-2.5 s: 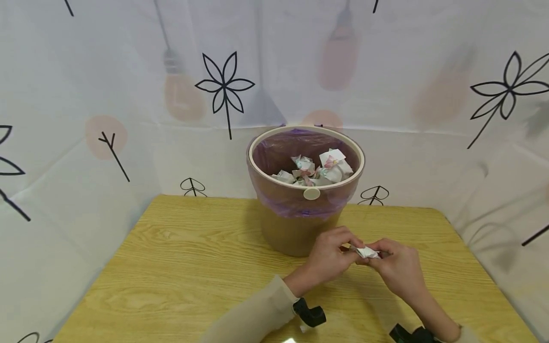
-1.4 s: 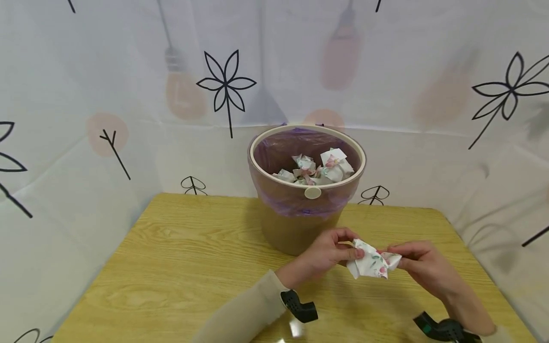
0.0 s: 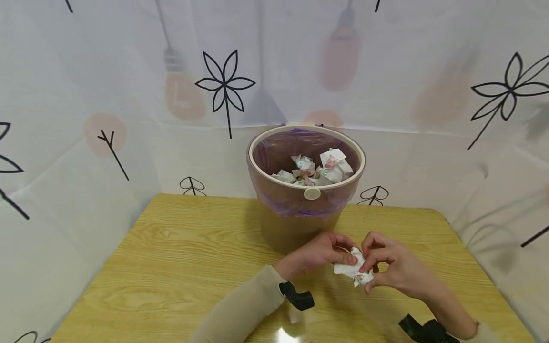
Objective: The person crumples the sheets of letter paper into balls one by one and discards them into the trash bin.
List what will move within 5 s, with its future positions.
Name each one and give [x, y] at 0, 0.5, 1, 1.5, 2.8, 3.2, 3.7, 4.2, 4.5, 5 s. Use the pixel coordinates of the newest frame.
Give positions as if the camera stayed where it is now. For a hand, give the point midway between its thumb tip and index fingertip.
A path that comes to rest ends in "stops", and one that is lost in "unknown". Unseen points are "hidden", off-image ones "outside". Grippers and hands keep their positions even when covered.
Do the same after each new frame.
white floral letter paper: [354, 269] [359, 255] [360, 250] [359, 253] [358, 259] [357, 255] [361, 255] [365, 254] [366, 255] [377, 248]
left hand: [365, 257] [367, 250] [370, 246] [367, 248] [367, 259] [363, 252] [365, 252] [368, 250] [361, 248] [321, 245]
right hand: [372, 284] [378, 267] [380, 263] [374, 260] [365, 260] [364, 259] [363, 259] [369, 260] [372, 259] [383, 252]

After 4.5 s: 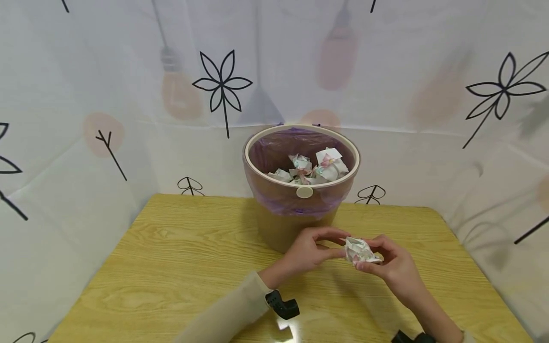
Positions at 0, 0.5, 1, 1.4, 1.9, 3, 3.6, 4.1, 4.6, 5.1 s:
white floral letter paper: [361, 252] [372, 246] [387, 236] [392, 228] [394, 221] [371, 142] [330, 137] [308, 136] [291, 148] hidden
left hand: [356, 245] [317, 243] [258, 198] [245, 164] [256, 161] stops
right hand: [367, 257] [378, 250] [393, 240] [399, 231] [400, 222] [378, 141] [339, 134] [317, 135] [300, 141] [306, 137]

